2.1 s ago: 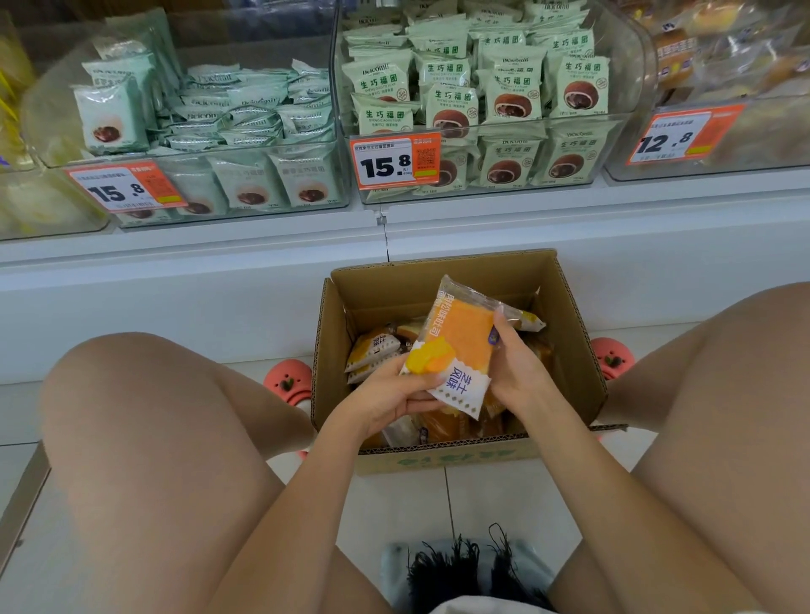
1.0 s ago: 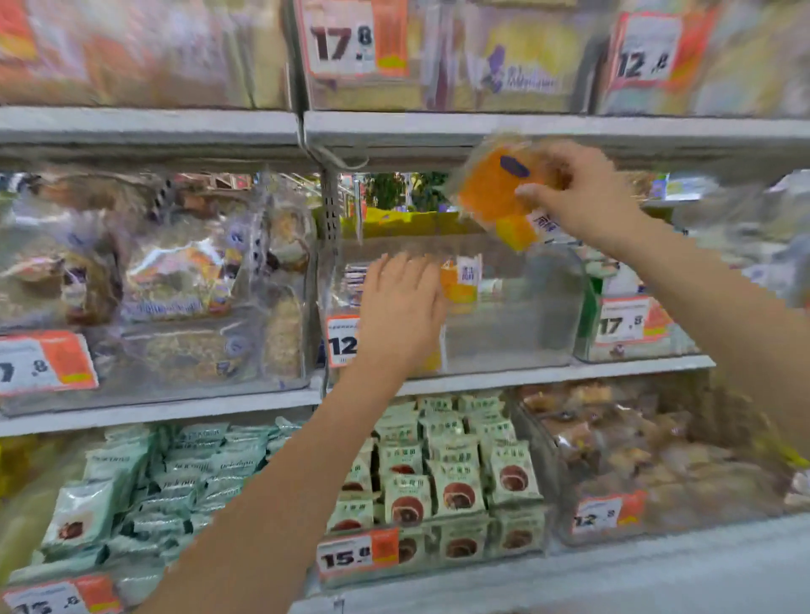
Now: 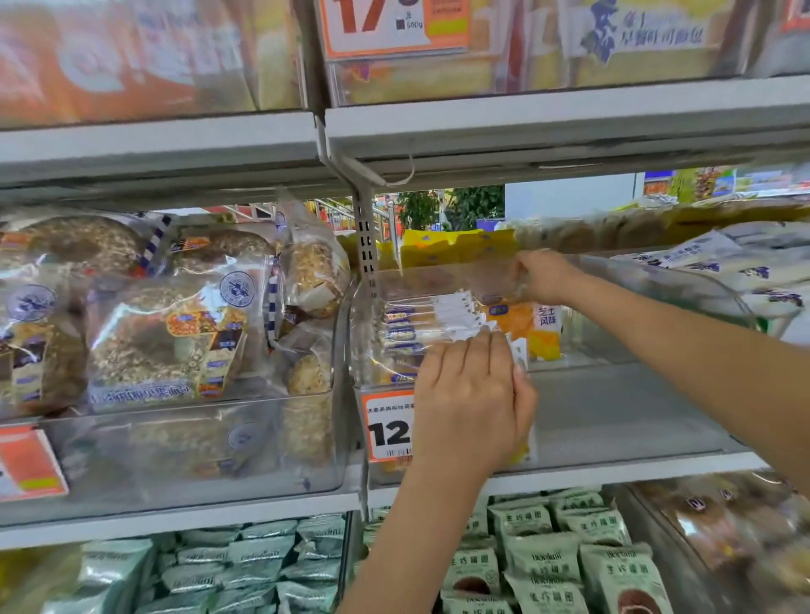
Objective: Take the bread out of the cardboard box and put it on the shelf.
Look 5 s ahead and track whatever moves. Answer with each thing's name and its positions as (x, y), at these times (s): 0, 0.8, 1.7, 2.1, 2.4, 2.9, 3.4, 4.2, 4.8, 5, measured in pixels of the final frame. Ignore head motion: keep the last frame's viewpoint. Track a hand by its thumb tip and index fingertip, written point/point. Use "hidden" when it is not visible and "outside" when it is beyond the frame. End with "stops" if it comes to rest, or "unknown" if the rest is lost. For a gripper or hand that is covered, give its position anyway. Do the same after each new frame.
orange wrapped bread packet: (521, 327) (560, 372) (560, 372) (560, 372) (560, 372) (560, 372) (560, 372) hidden hidden hidden
orange wrapped bread packet: hidden outside outside outside outside outside outside (547, 304) (532, 333) (535, 329)
left hand: (511, 353)/(489, 335) outside outside outside outside outside outside (500, 353)/(478, 339) stops
right hand: (518, 289)/(512, 279) outside outside outside outside outside outside (544, 303)/(527, 282) (511, 328)/(506, 296) (512, 279)/(523, 254)

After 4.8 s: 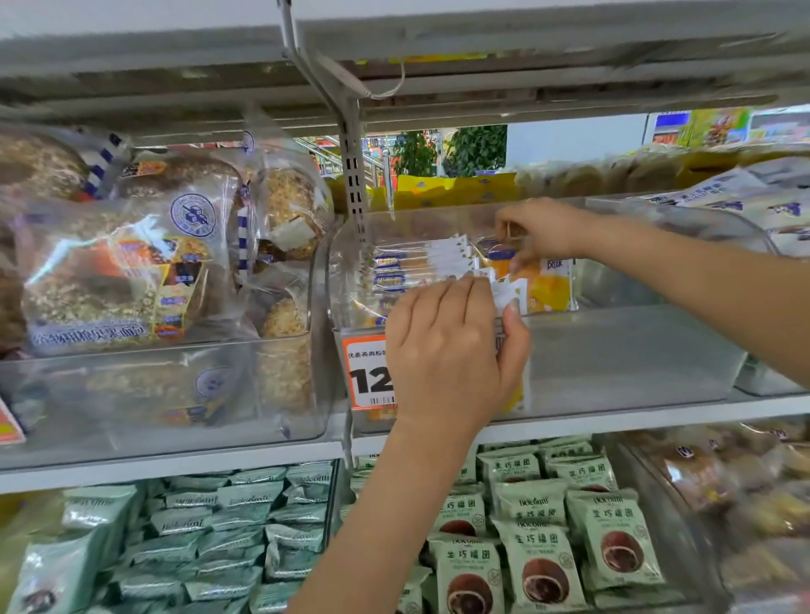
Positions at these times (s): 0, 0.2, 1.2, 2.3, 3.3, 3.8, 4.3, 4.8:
orange wrapped bread packet: hidden hidden hidden outside outside outside outside (694, 172)
left hand: (500, 293)/(476, 278) (500, 293)/(475, 278) (496, 404)/(484, 339) outside outside outside outside (494, 321)/(480, 279)
right hand: (508, 276)/(504, 241) (512, 221)/(525, 195) (576, 332)/(550, 312) outside outside outside outside (670, 182)/(691, 135)

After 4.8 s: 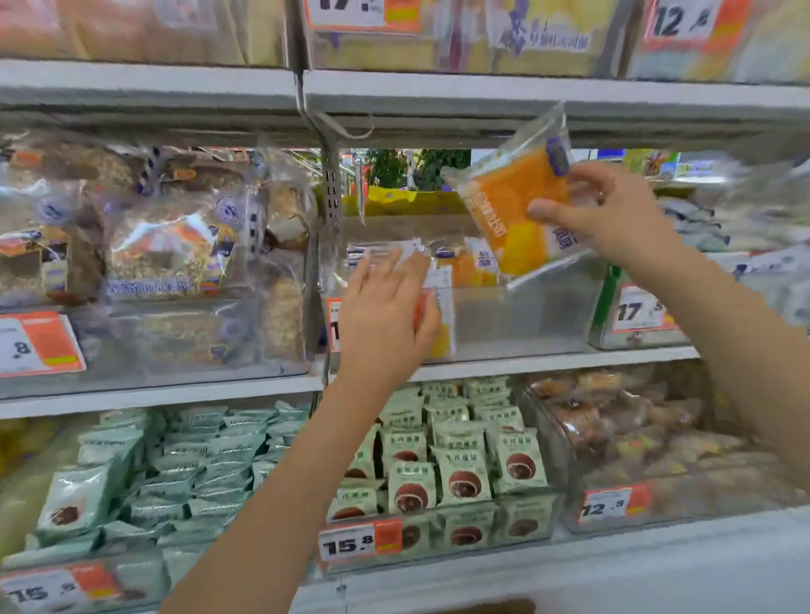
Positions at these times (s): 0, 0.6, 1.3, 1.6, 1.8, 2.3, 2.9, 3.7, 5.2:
orange wrapped bread packet: (521, 203) (473, 273) (476, 274) (472, 272) (469, 272) (478, 275) stops
orange wrapped bread packet: outside outside outside outside outside outside outside outside (440, 476)
left hand: (425, 286)/(419, 262) (437, 301)/(434, 270) (431, 296)/(432, 271) (431, 298)/(430, 271) (431, 300)/(432, 273) (445, 510)/(453, 468) outside outside (373, 401)/(396, 424)
right hand: (521, 207)/(536, 181) (462, 276)/(461, 256) (453, 287)/(448, 248) (446, 284)/(442, 244) (443, 278)/(439, 229) (502, 439)/(495, 439) outside outside (452, 486)/(460, 458)

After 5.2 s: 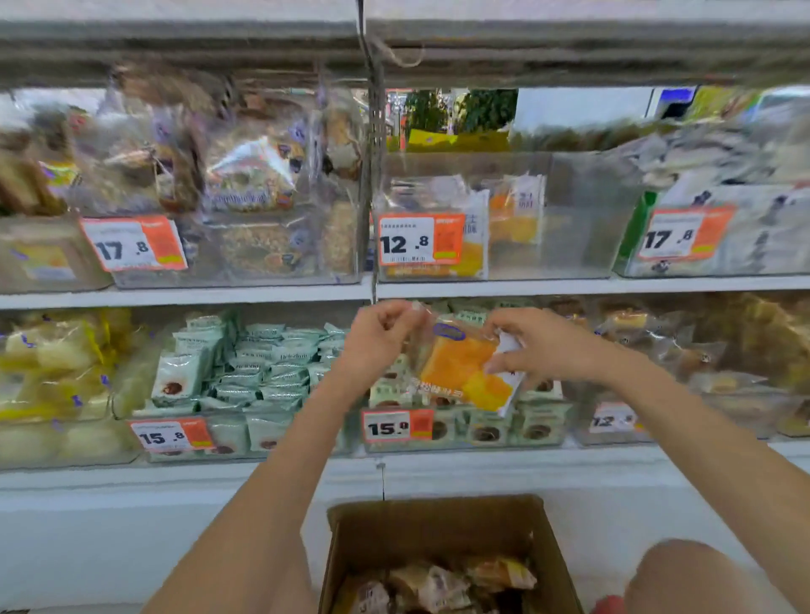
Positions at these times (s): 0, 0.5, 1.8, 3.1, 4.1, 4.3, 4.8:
orange wrapped bread packet: (468, 367) (538, 146) (513, 216) stops
left hand: (415, 300)/(434, 319) (448, 184)/(431, 223) (474, 260)/(483, 223) outside outside outside (410, 612)/outside
right hand: (478, 369)/(486, 347) (544, 137)/(548, 111) (519, 223)/(509, 213) outside outside outside outside

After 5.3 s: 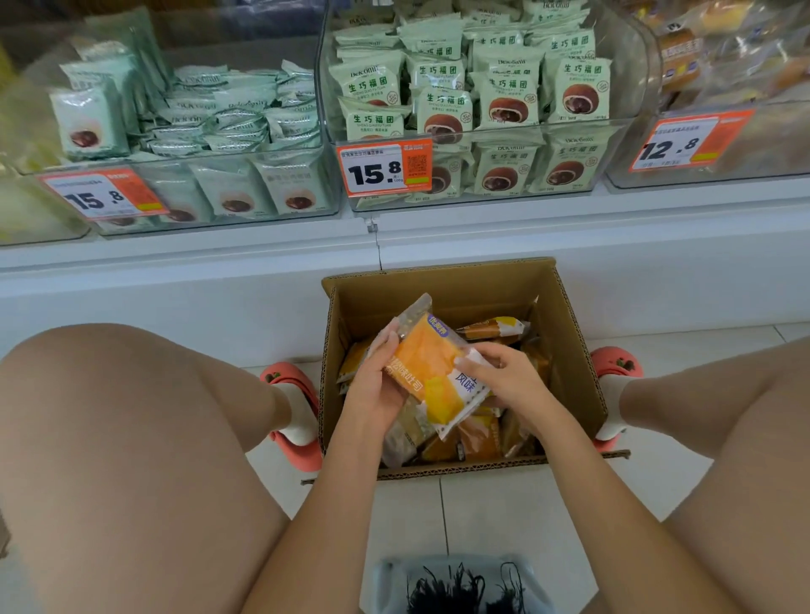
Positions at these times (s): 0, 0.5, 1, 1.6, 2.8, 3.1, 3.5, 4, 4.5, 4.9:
orange wrapped bread packet: (434, 370) (466, 284) outside outside outside stops
orange wrapped bread packet: (405, 434) (405, 434) (405, 434) (405, 434) (405, 434) (405, 434) (395, 433) (394, 434) (421, 383) (434, 348)
left hand: (401, 333)/(408, 324) (423, 244)/(423, 244) outside outside (442, 246)/(457, 196) (373, 407)/(374, 377) (375, 431)/(371, 420) (373, 430)/(368, 415) (371, 391)/(370, 399) (390, 338)/(400, 338)
right hand: (453, 358)/(455, 351) (477, 276)/(481, 257) outside outside (497, 204)/(496, 212) (468, 382)/(467, 362) (418, 425)/(386, 390) (408, 439)/(375, 396) (404, 392)/(438, 341) (466, 320)/(445, 316)

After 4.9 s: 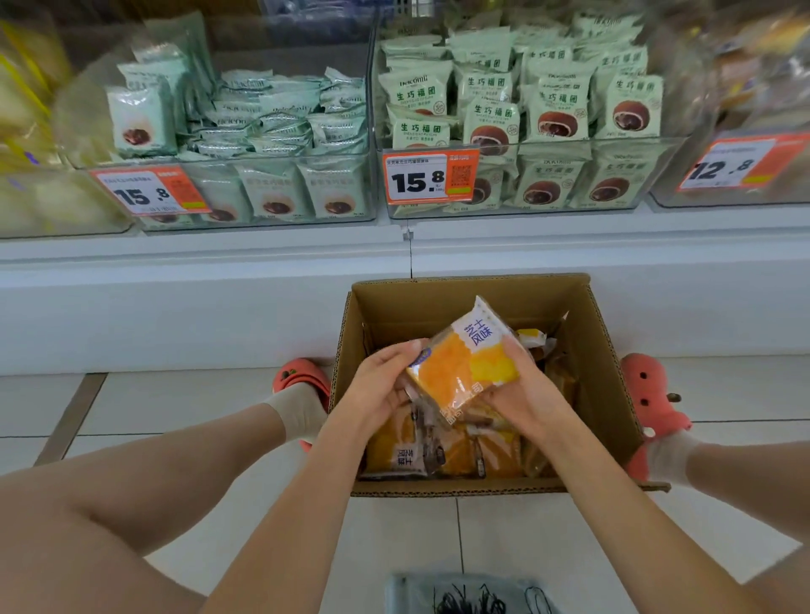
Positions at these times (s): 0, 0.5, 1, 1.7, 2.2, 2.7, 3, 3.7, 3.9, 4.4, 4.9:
orange wrapped bread packet: (463, 360) (481, 260) outside outside outside outside outside hidden hidden hidden hidden
orange wrapped bread packet: (490, 401) (490, 401) (490, 401) (490, 401) (490, 401) (490, 401) (490, 401) (488, 399) (485, 402) (478, 396) (449, 358)
left hand: (420, 348)/(429, 348) (461, 260)/(456, 231) outside outside outside outside (470, 288)/(480, 268) (395, 436)/(401, 433) (395, 437)/(402, 434) (403, 410)/(413, 415) (438, 357)/(431, 342)
right hand: (500, 333)/(476, 329) (543, 227)/(545, 189) outside outside outside outside (556, 278)/(549, 255) (502, 417)/(512, 412) (512, 407)/(517, 414) (495, 394)/(496, 403) (505, 354)/(532, 311)

